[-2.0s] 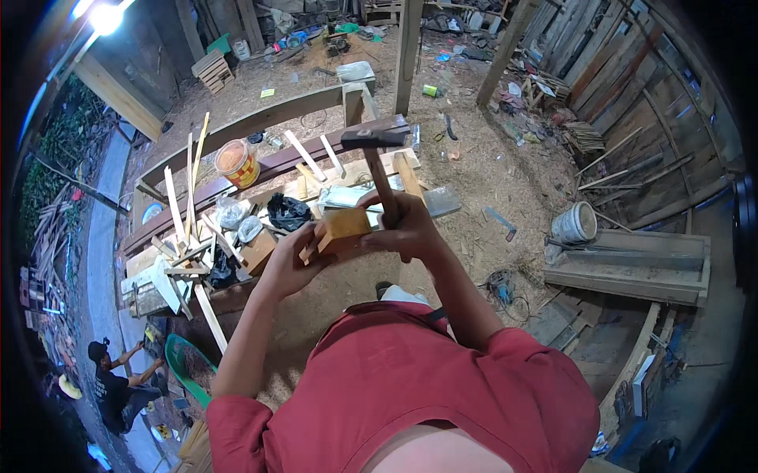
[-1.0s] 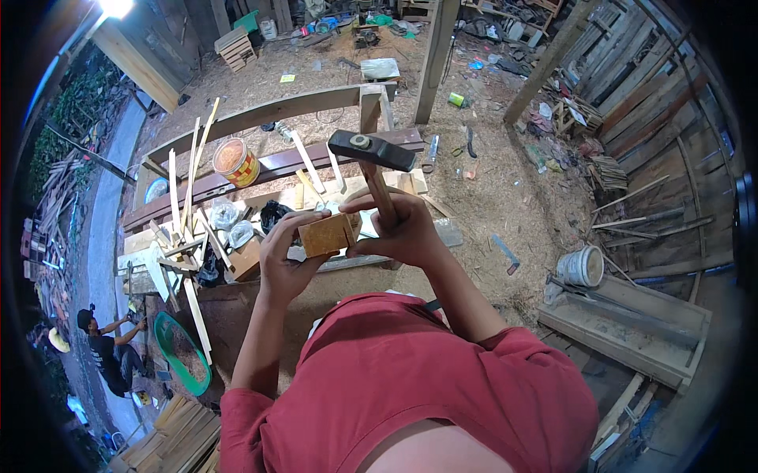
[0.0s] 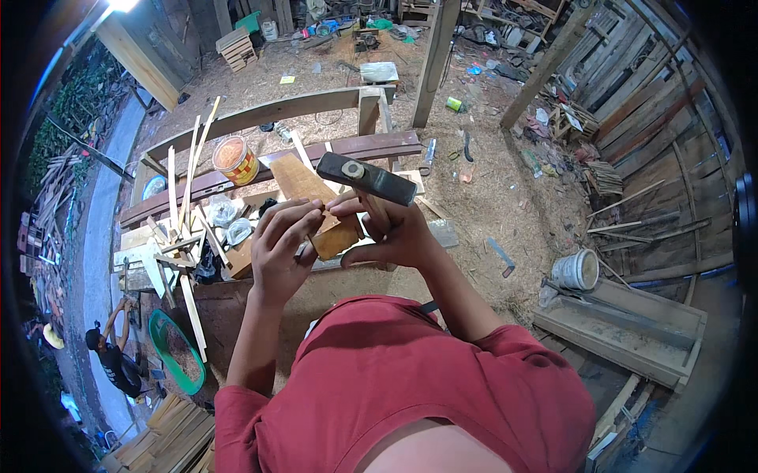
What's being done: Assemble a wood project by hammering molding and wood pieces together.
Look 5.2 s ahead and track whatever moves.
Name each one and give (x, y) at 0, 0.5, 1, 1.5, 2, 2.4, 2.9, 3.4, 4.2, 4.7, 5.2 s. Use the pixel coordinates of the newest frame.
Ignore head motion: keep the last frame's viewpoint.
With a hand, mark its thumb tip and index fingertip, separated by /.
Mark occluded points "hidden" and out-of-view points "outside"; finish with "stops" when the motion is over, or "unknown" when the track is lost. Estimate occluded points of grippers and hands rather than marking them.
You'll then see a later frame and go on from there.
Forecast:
wooden-handled hammer: (370, 195) (352, 195) (288, 168) (251, 146) (259, 143) (265, 120) (326, 127) (361, 212) (359, 213) (417, 224) (463, 234)
grooved brown wood piece: (314, 207) (310, 227) (263, 200) (217, 170) (208, 170) (227, 172) (269, 186) (292, 226) (295, 242) (291, 243) (287, 244)
white painted molding panel: (333, 218) (333, 218) (333, 218) (333, 218) (333, 218) (333, 218) (333, 218) (333, 218) (340, 219) (399, 231) (445, 238)
left hand: (319, 236)/(320, 211) (300, 247)/(300, 213) (262, 220)/(258, 185) (226, 191)/(221, 158) (221, 190)/(214, 157) (237, 174)/(244, 159) (279, 183)/(289, 174) (287, 240)/(278, 238) (292, 255)/(288, 244) (314, 242)/(301, 226) (415, 235)/(400, 228)
right hand: (343, 261)/(335, 212) (318, 257)/(323, 222) (269, 223)/(268, 186) (224, 193)/(231, 154) (216, 194)/(226, 158) (229, 167)/(248, 148) (294, 158)/(307, 153) (355, 225)/(368, 226) (356, 238)/(366, 218) (392, 243)/(415, 240) (436, 250)/(457, 251)

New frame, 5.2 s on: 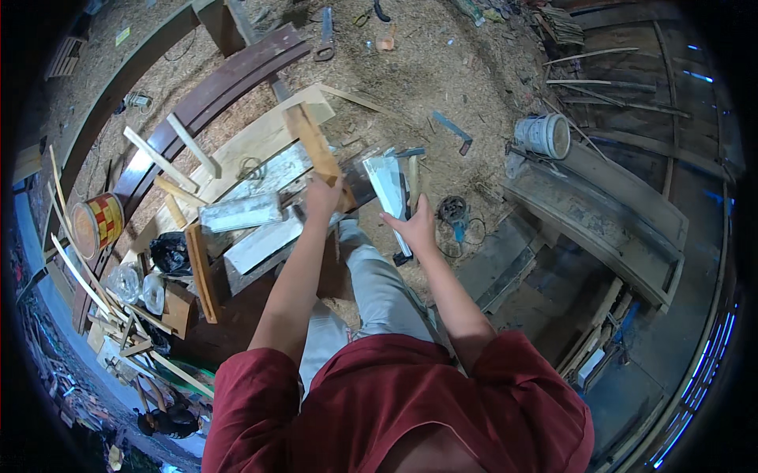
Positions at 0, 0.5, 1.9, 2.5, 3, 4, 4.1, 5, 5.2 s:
wooden-handled hammer: (413, 177) (415, 165) (383, 196) (399, 182) (381, 163) (364, 160) (364, 162) (370, 152) (366, 149)
grooved honey-brown wood piece: (317, 156) (316, 165) (303, 229) (311, 213) (318, 209) (312, 200) (309, 202) (316, 196) (314, 198)
white painted molding panel: (390, 195) (398, 185) (361, 240) (385, 219) (375, 195) (353, 169) (353, 169) (360, 163) (357, 160)
left hand: (342, 181)/(318, 175) (330, 190)/(308, 184) (295, 237)/(311, 239) (308, 247)/(297, 227) (330, 249)/(308, 228) (334, 218)/(309, 190) (330, 216)/(308, 189) (337, 207)/(304, 193) (328, 190)/(299, 173)
right hand: (381, 216)/(411, 204) (388, 208)/(415, 192) (365, 247)/(393, 218) (389, 233)/(413, 204) (387, 211)/(403, 179) (388, 192)/(381, 157) (387, 192)/(379, 158) (383, 183)/(376, 149) (378, 180)/(372, 146)

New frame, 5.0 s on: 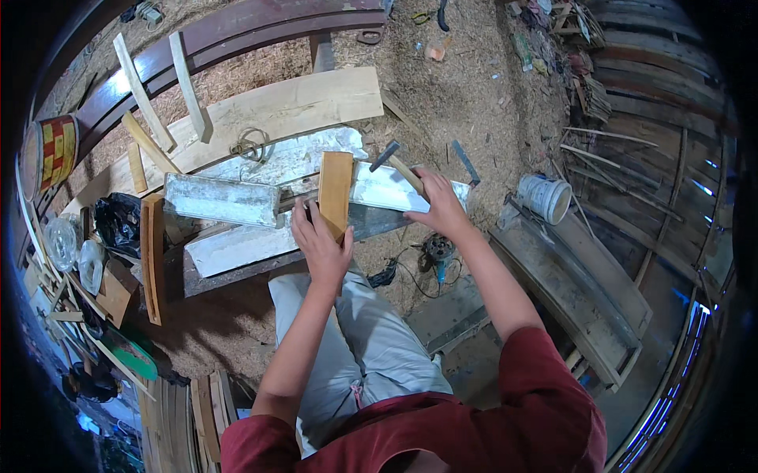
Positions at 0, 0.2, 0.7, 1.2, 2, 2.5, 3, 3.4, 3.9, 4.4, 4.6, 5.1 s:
wooden-handled hammer: (406, 174) (403, 169) (389, 172) (382, 178) (373, 180) (370, 169) (362, 161) (364, 155) (446, 178) (485, 189) (489, 193) (463, 232)
grooved honey-brown wood piece: (334, 213) (331, 220) (318, 225) (318, 225) (311, 229) (318, 230) (327, 229) (336, 223) (328, 221) (345, 189) (342, 206) (343, 221)
white painted molding panel: (405, 190) (400, 185) (397, 188) (397, 194) (403, 198) (402, 188) (407, 183) (405, 178) (420, 200) (459, 207) (462, 208) (465, 185)
left hand: (347, 228)/(313, 200) (345, 205)/(317, 172) (317, 194)/(310, 167) (318, 193)/(309, 167) (308, 191)/(299, 165) (312, 193)/(302, 165) (332, 205)/(303, 167) (328, 203)/(305, 169) (319, 240)/(335, 213) (354, 203)/(359, 179) (359, 214)/(359, 189) (362, 233)/(360, 201)
right hand: (409, 216)/(416, 174) (404, 210)/(413, 169) (400, 210)/(408, 181) (395, 215)/(405, 188) (400, 217)/(406, 189) (403, 209)/(402, 178) (410, 193)/(403, 172) (409, 188)/(403, 167) (418, 217)/(435, 196) (458, 212)/(462, 207) (462, 216)/(466, 206) (445, 204)/(450, 181)

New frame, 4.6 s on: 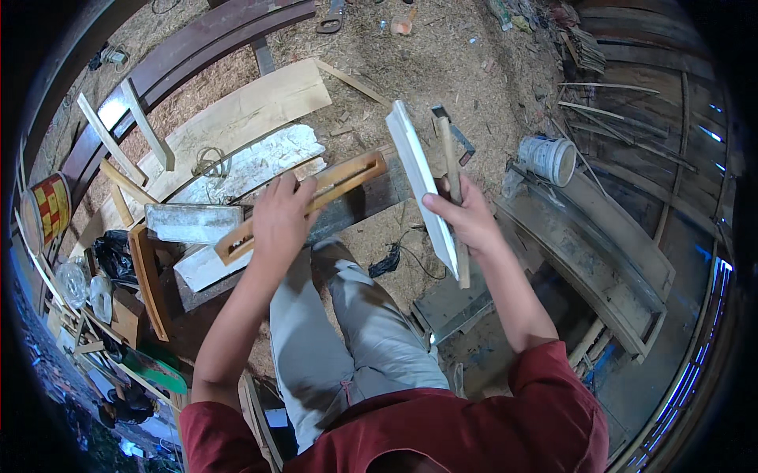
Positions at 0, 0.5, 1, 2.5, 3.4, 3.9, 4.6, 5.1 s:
wooden-handled hammer: (451, 166) (427, 213) (453, 146) (424, 176) (458, 181) (438, 199) (317, 226) (234, 213)
grooved honey-brown wood piece: (303, 205) (313, 219) (310, 223) (309, 220) (306, 212) (306, 212) (306, 212) (243, 236)
white painted molding panel: (423, 187) (422, 160) (396, 172) (367, 182) (388, 180) (369, 274) (283, 321) (228, 345)
left hand: (318, 211)/(311, 186) (332, 228)/(323, 196) (361, 233)/(361, 204) (338, 197)/(328, 180) (311, 240)/(301, 223) (321, 281)/(319, 269) (259, 321)/(263, 306) (203, 336)/(201, 326)
right hand: (422, 196)/(430, 183) (400, 187)/(406, 160) (393, 179)/(419, 156) (391, 168)/(401, 141) (425, 182)/(438, 153) (417, 242)/(421, 214) (324, 265)/(335, 245) (250, 248)/(246, 223)

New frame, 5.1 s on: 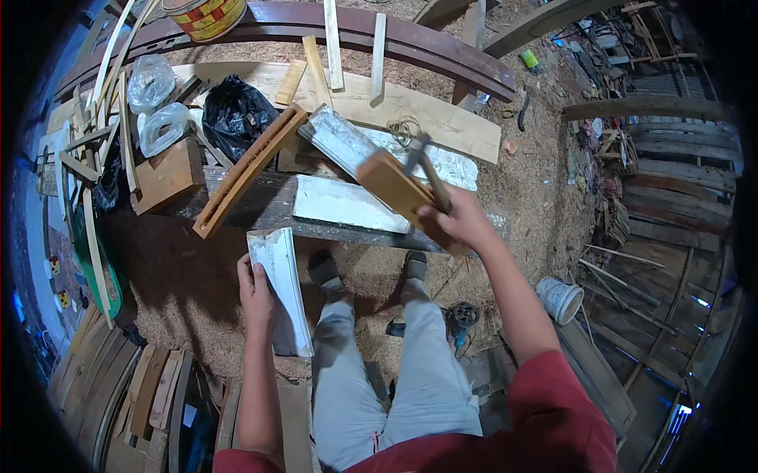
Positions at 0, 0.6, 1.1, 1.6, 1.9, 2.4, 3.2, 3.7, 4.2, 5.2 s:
wooden-handled hammer: (432, 177) (461, 155) (520, 246) (510, 245) (521, 222) (510, 245) (503, 250) (499, 257) (509, 255) (513, 259)
grooved honey-brown wood piece: (412, 201) (389, 142) stops
white painted molding panel: (281, 291) (397, 269) (454, 238) (456, 240) (451, 242) (452, 242) (452, 243) (451, 242) (453, 242) (466, 235)
left hand: (262, 261)/(262, 251) (404, 249)/(405, 225) (468, 227)/(477, 212) (465, 204)/(459, 187) (460, 204)/(452, 193) (461, 204)/(454, 184) (460, 205)/(452, 183) (459, 204)/(452, 184) (458, 205)/(452, 184) (482, 247)/(481, 208)
right hand: (422, 211)/(429, 192) (454, 187)/(463, 182) (519, 268)/(517, 264) (518, 270)/(516, 256) (528, 257)/(528, 237) (523, 268)/(522, 250) (512, 276)/(511, 261) (504, 279)/(505, 277) (512, 275)/(511, 267) (517, 282)/(508, 281)

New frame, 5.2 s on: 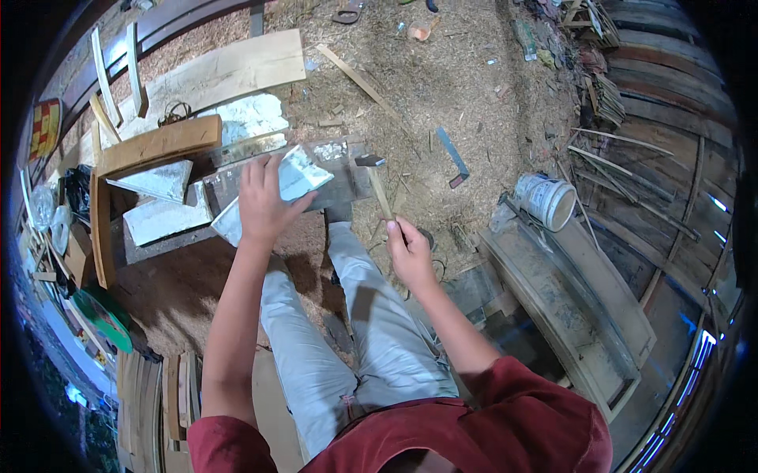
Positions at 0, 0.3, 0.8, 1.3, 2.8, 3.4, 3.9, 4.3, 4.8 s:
wooden-handled hammer: (379, 192) (395, 172) (376, 154) (394, 188) (388, 179) (382, 182) (401, 184) stops
white painted molding panel: (272, 195) (287, 182) (300, 207) (301, 194) (330, 178) stops
left hand: (312, 196)/(280, 153) (318, 211)/(272, 143) (311, 205)/(320, 158) (344, 202)/(342, 152) (351, 146)/(341, 133) stops
right hand: (389, 224)/(384, 222) (404, 222)/(387, 214) (382, 194)/(380, 189) (388, 209)/(392, 199) (394, 190)/(389, 186) (381, 188)/(378, 187) (395, 187)/(391, 187) (400, 187)/(386, 193) (399, 182)/(383, 200)

